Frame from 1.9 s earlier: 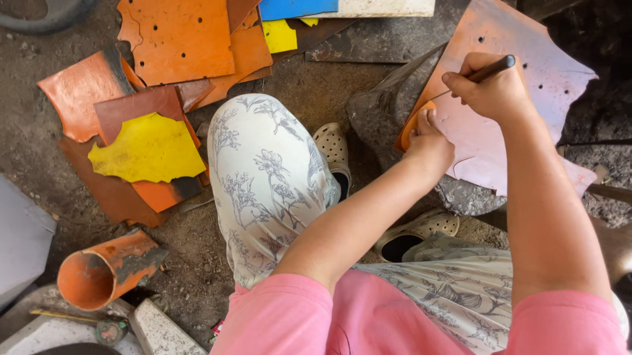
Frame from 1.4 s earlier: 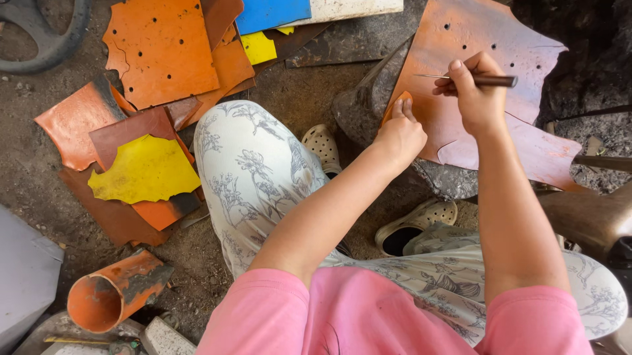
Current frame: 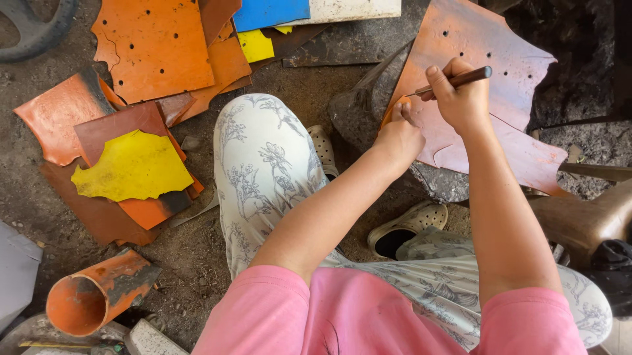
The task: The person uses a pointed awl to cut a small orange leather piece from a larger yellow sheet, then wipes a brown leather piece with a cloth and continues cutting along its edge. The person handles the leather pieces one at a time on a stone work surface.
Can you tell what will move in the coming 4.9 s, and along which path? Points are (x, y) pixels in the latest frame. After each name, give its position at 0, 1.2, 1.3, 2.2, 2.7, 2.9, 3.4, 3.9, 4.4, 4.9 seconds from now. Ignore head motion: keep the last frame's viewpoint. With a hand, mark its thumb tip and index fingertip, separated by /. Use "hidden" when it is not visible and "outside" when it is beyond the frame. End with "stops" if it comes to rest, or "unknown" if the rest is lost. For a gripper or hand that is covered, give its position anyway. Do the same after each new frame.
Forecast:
wooden-handled awl: (449, 84) (454, 122) (463, 122) (460, 149) (476, 148) (461, 146) (438, 137) (433, 145) (429, 147) (492, 154)
small curved orange leather piece: (395, 110) (396, 106) (397, 110) (430, 130) (430, 123) (436, 122) (410, 130) stops
left hand: (406, 135)/(407, 118) (394, 130)/(395, 123) (394, 120)/(393, 111) (383, 106)/(386, 91) (408, 119)/(412, 114) (412, 122)/(415, 119) (380, 86)/(379, 72) (380, 93)/(379, 80) (371, 82)/(372, 73) (393, 97)/(393, 82)
right hand: (431, 68)/(441, 84) (443, 104)/(444, 111) (446, 105)/(445, 103) (436, 140)/(454, 143) (456, 127)/(470, 138) (442, 128)/(458, 139) (413, 132)/(436, 135) (404, 146)/(429, 144) (404, 148)/(424, 145) (511, 147)/(488, 140)

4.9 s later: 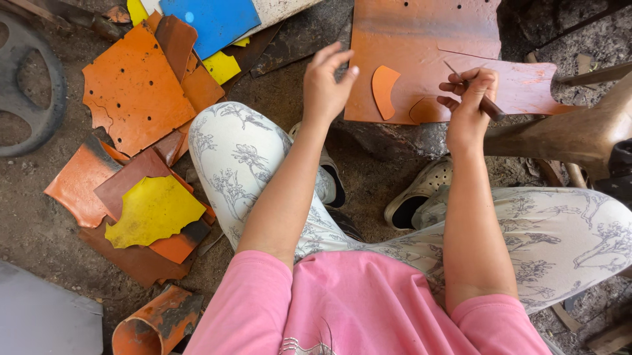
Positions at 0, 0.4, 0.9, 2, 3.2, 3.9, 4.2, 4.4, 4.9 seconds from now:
wooden-handled awl: (474, 92) (456, 86) (427, 60) (420, 60) (429, 110) (420, 129) (435, 129) (429, 128) (401, 154)
left hand: (356, 69)/(352, 54) (387, 109)/(390, 86) (385, 117)/(388, 93) (385, 117)/(389, 95) (386, 113)/(390, 88) stops
right hand: (489, 77)/(468, 78) (443, 72)/(447, 74) (412, 40)/(417, 60) (403, 49)/(413, 64) (414, 98)/(418, 113) (411, 110)/(420, 128) (424, 108)/(427, 127) (419, 107)/(424, 127) (392, 136)/(396, 152)

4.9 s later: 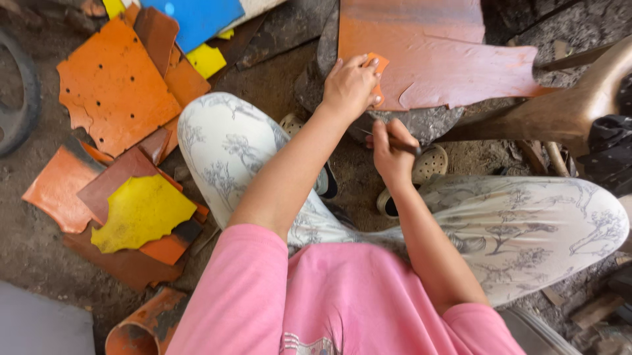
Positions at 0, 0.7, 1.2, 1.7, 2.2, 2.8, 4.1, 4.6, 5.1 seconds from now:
wooden-handled awl: (390, 141) (395, 113) (412, 115) (457, 31) (400, 32) (401, 20) (435, 49) (409, 79) (428, 95)
small curved orange leather piece: (376, 78) (375, 94) (380, 97) (377, 70) (389, 77) (385, 78) (375, 71) (372, 79) (414, 84)
left hand: (377, 102)/(379, 76) (374, 66)/(376, 69) (376, 72)/(376, 74) (398, 103)/(395, 87) (417, 93)/(409, 77) (403, 98)/(403, 84) (389, 101)/(384, 99) (343, 66)/(340, 54) (337, 88)/(319, 79)
right hand: (381, 123)/(385, 140) (384, 92)/(387, 108) (398, 100)/(407, 115) (434, 17)/(440, 34) (376, 50)/(387, 52) (378, 32)/(390, 34) (412, 43)/(420, 54) (389, 65)/(398, 66) (408, 94)/(426, 89)

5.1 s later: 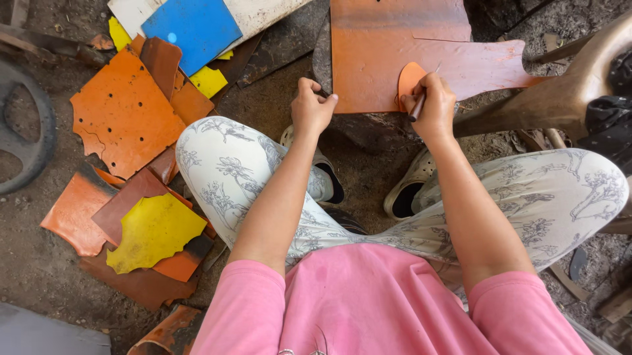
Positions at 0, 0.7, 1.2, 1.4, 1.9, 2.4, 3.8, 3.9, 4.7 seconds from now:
wooden-handled awl: (424, 95) (382, 112) (372, 121) (415, 101) (415, 90) (396, 93) (413, 74) (408, 69) (408, 82)
small curved orange leather piece: (409, 85) (364, 107) (355, 121) (396, 80) (380, 82) (375, 79) (386, 81) (382, 82) (373, 86)
large orange-brown leather sheet: (409, 47) (391, 48) stops
left hand: (335, 96)/(317, 89) (315, 97)/(302, 89) (328, 83)/(327, 76) (321, 77)/(316, 67) (330, 83)/(325, 67) (342, 86)/(341, 72) (341, 75)/(338, 59) (341, 80)/(338, 63) (367, 108)/(367, 85)
right hand: (404, 95)/(421, 89) (376, 119)/(381, 111) (369, 130)/(370, 124) (401, 91)/(407, 92) (399, 89)/(402, 80) (376, 100)/(391, 94) (401, 70)/(406, 70) (389, 74)/(404, 71) (386, 89)/(404, 85)

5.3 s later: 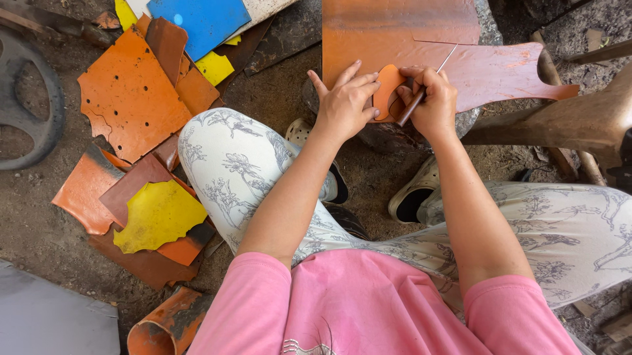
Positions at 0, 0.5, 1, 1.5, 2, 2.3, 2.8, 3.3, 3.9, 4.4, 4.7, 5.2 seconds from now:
left hand: (377, 114)/(378, 88) (378, 114)/(378, 86) (332, 66)/(329, 52) (376, 102)/(373, 78) (378, 104)/(378, 88) (377, 103)/(377, 87) (374, 100)/(376, 84) (374, 100)/(376, 82) (372, 101)/(378, 81) (370, 106)/(376, 97) (369, 114)/(373, 99) (372, 115)/(375, 101)
right hand: (401, 88)/(420, 90) (403, 86)/(419, 89) (399, 86)/(414, 85) (399, 88)/(414, 85) (398, 90)/(408, 79) (397, 89)/(415, 89) (396, 88)/(414, 87) (395, 86)/(416, 85) (396, 88)/(408, 77) (396, 86)/(402, 75) (396, 88)/(402, 75) (396, 88)/(408, 86)

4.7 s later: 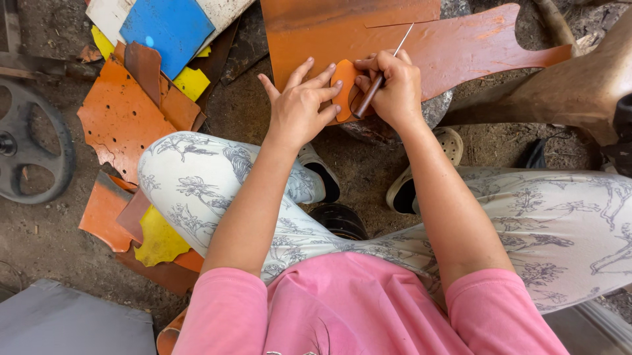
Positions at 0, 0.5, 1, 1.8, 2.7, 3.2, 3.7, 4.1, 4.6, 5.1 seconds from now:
wooden-handled awl: (382, 75) (386, 73) (415, 39) (409, 50) (404, 91) (427, 120) (413, 79) (390, 80) (420, 77) (408, 94)
small curved orange leather piece: (343, 89) (347, 89) (356, 79) (360, 78) (365, 77) (363, 78) (356, 81) (355, 84) (359, 82) (363, 81)
left hand: (338, 110)/(340, 94) (341, 111)/(343, 95) (350, 102)/(350, 60) (353, 103)/(352, 65) (359, 99)/(357, 60) (358, 104)/(356, 55) (354, 113)/(355, 88) (352, 116)/(353, 87) (346, 108)/(349, 86) (352, 110)/(353, 76)
right hand: (361, 78)/(363, 64) (362, 78)/(373, 74) (398, 16)/(401, 39) (387, 33)/(395, 53) (396, 65)/(401, 89) (399, 106)/(409, 127) (393, 76)/(397, 68) (377, 77)/(378, 77) (411, 53)/(401, 64) (400, 66)/(389, 87)

